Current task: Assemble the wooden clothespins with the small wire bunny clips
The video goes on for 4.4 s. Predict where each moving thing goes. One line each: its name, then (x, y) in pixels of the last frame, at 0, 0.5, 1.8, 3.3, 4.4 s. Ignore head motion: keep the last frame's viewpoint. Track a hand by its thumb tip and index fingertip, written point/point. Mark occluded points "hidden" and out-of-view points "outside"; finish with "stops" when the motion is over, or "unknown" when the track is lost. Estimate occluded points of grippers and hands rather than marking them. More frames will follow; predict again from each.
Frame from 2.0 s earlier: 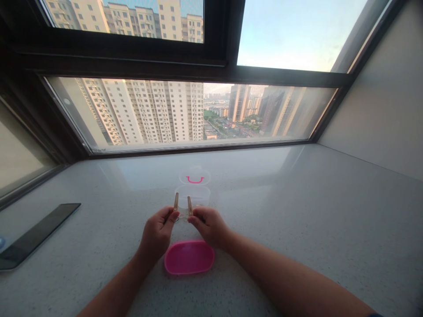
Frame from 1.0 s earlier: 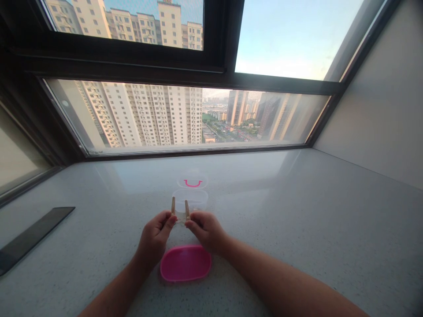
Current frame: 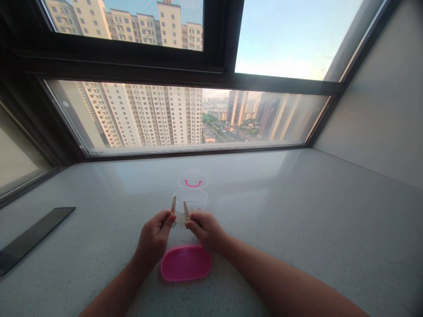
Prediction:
wooden clothespin: (173, 206) (171, 206) (174, 208) (184, 216) (186, 218)
left hand: (176, 217)/(175, 226) (175, 216)/(175, 224) (177, 218)/(177, 226) (186, 226)/(185, 235) (186, 227)/(184, 237)
right hand: (187, 224)/(195, 232) (187, 225)/(194, 231) (186, 225)/(196, 231) (183, 227)/(189, 232) (185, 231)/(181, 234)

